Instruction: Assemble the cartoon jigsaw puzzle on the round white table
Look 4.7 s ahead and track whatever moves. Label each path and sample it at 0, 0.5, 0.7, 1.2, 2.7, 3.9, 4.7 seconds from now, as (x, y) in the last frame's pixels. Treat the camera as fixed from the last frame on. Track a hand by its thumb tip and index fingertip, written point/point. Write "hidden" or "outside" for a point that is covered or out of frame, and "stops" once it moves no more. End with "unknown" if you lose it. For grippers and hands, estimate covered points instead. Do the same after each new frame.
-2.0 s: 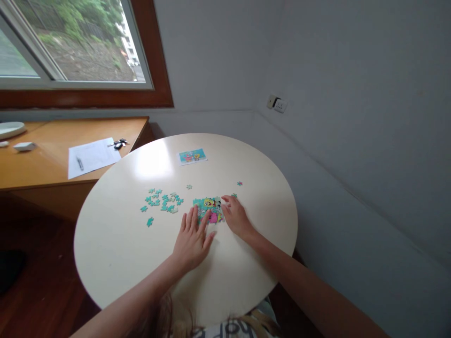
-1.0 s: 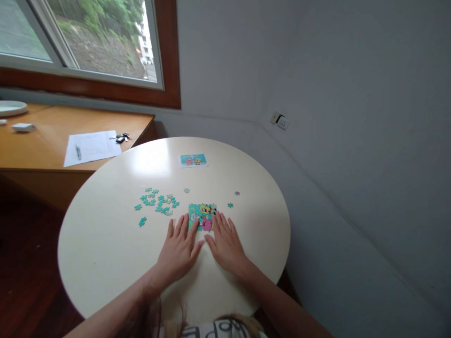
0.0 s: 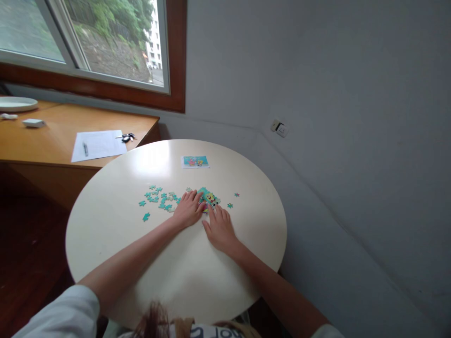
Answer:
partly assembled cartoon jigsaw puzzle: (206, 201) (199, 203) (199, 203) (204, 207) (204, 209) stops
left hand: (204, 204)/(202, 194) (189, 191)/(193, 189) (185, 189)/(189, 189) (205, 213)/(204, 194) (197, 223)/(201, 201) stops
right hand: (204, 221)/(209, 205) (203, 195)/(198, 188) (196, 206)/(192, 198) (210, 194)/(206, 189) (208, 222)/(201, 195) (206, 223)/(201, 197) (207, 223)/(203, 205)

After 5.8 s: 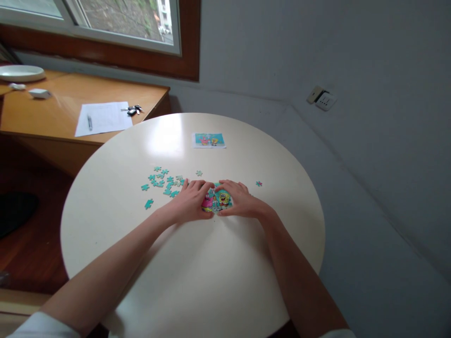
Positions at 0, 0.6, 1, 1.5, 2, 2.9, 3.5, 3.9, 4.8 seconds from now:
left hand: (210, 214)/(214, 190) (212, 214)/(215, 188) (213, 214)/(216, 187) (212, 211)/(216, 187) (178, 167)/(181, 168) (146, 156)/(149, 158) (147, 161)/(147, 159) (158, 170)/(155, 166) (158, 171)/(160, 167)
right hand: (218, 214)/(214, 193) (218, 215)/(213, 189) (218, 215)/(212, 187) (217, 213)/(212, 185) (237, 177)/(234, 176) (242, 176)/(240, 175) (241, 177)/(239, 175) (239, 178)/(238, 176) (239, 180)/(236, 178)

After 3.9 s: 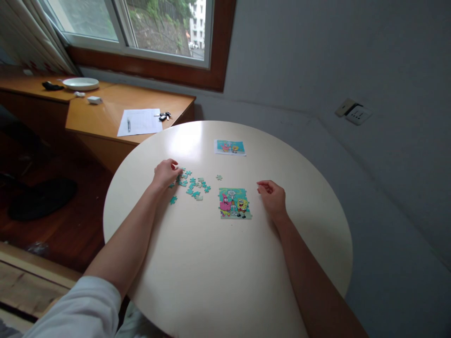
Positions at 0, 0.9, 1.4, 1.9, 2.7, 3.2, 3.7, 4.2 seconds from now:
small turquoise jigsaw piece: hidden hidden hidden hidden hidden (182, 171) (184, 162) (184, 161)
left hand: (181, 170)/(179, 167) (182, 171)/(183, 167) (181, 167)/(181, 167) (178, 168)/(178, 169) (185, 178)/(183, 177) (185, 172)/(186, 171) (183, 162)/(183, 160) (185, 161)/(181, 159)

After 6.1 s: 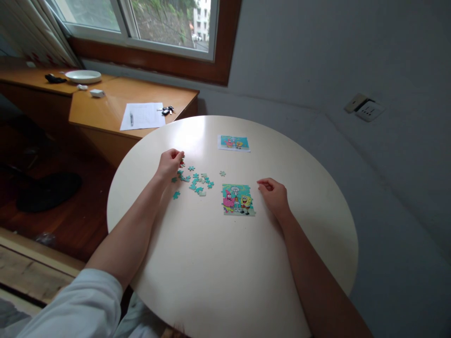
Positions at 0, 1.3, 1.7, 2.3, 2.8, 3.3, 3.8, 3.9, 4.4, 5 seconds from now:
small turquoise jigsaw piece: (183, 155) (185, 158) (201, 175) (202, 176) (205, 177) (207, 178) (217, 177) (217, 179) (220, 188) (221, 202)
left hand: (184, 153)/(182, 158) (188, 157)/(184, 159) (207, 180)/(205, 178) (206, 182)/(208, 180) (206, 180)/(207, 179) (206, 179)/(207, 177) (217, 179)/(218, 180) (219, 179)/(216, 180) (222, 189)/(217, 186) (222, 202)/(220, 203)

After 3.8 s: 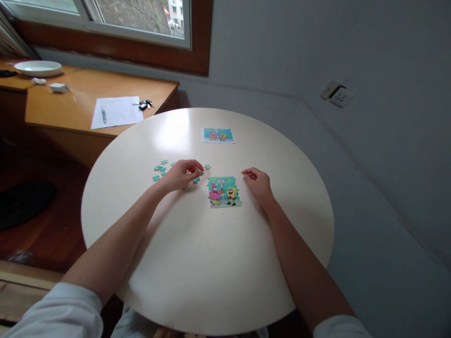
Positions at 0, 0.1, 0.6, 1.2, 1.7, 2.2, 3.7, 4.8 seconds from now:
small turquoise jigsaw piece: (201, 172) (201, 174) (204, 182) (207, 197) stops
left hand: (202, 174)/(202, 174) (203, 174)/(200, 175) (206, 183)/(202, 180) (208, 196)/(206, 197) (207, 196)/(204, 197) (205, 193)/(206, 197) (204, 193)/(208, 196) (206, 194)/(210, 196)

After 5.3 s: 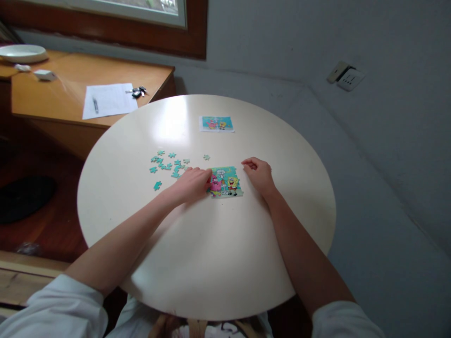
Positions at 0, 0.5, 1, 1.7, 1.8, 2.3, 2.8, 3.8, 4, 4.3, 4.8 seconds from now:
left hand: (207, 183)/(207, 185) (202, 185)/(203, 188) (208, 187)/(208, 190) (231, 180)/(211, 185) (225, 170)/(202, 175) (152, 133)/(133, 140) (159, 136)/(146, 135) (162, 141)/(152, 141) stops
right hand: (245, 166)/(241, 165) (246, 166)/(241, 165) (245, 166)/(241, 165) (246, 166)/(242, 164) (247, 165)/(244, 163) (254, 162)/(250, 160) (256, 157)/(250, 155) unknown

